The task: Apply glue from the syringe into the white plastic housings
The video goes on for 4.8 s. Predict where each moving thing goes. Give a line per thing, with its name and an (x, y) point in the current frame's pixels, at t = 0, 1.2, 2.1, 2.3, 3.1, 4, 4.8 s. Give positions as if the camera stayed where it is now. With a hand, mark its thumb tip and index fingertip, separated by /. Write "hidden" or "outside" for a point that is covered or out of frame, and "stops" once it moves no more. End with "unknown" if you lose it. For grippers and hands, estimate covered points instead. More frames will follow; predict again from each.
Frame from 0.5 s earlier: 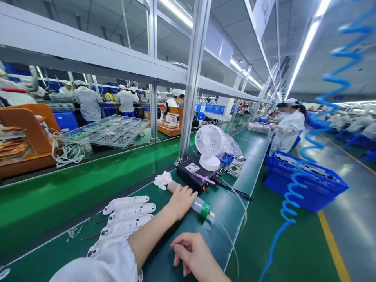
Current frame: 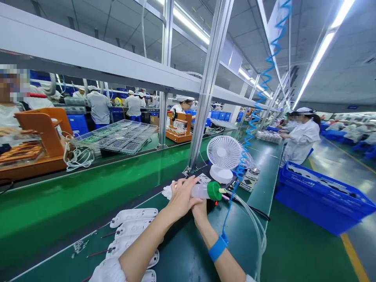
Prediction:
large glue syringe with green cap: (199, 190) (226, 197) (174, 198) (171, 198) (171, 200) (171, 200) (166, 200)
crumpled white tissue: (167, 191) (176, 190) stops
left hand: (194, 195)/(196, 180) (171, 192)/(173, 192) (124, 220)/(129, 211) stops
right hand: (189, 185)/(189, 184) (206, 187)/(208, 190) (151, 201)/(156, 202) (147, 202)/(154, 195) (148, 204)/(156, 198) (147, 204)/(155, 200) (144, 203)/(149, 198)

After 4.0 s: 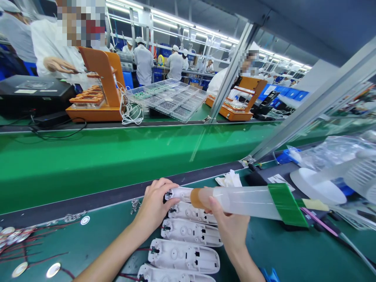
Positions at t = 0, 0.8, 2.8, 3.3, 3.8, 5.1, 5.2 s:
large glue syringe with green cap: (246, 203) (241, 204) (256, 220) (262, 220) (256, 221) (283, 253) (286, 257)
left hand: (175, 197)/(180, 188) (176, 196)/(180, 187) (179, 213)/(183, 202) (179, 213)/(184, 202) (179, 213)/(183, 202) (173, 234)/(180, 218) (172, 234)/(179, 220)
right hand: (210, 195)/(214, 189) (208, 194)/(211, 187) (219, 210)/(223, 206) (221, 211)/(225, 212) (218, 212)/(226, 201) unknown

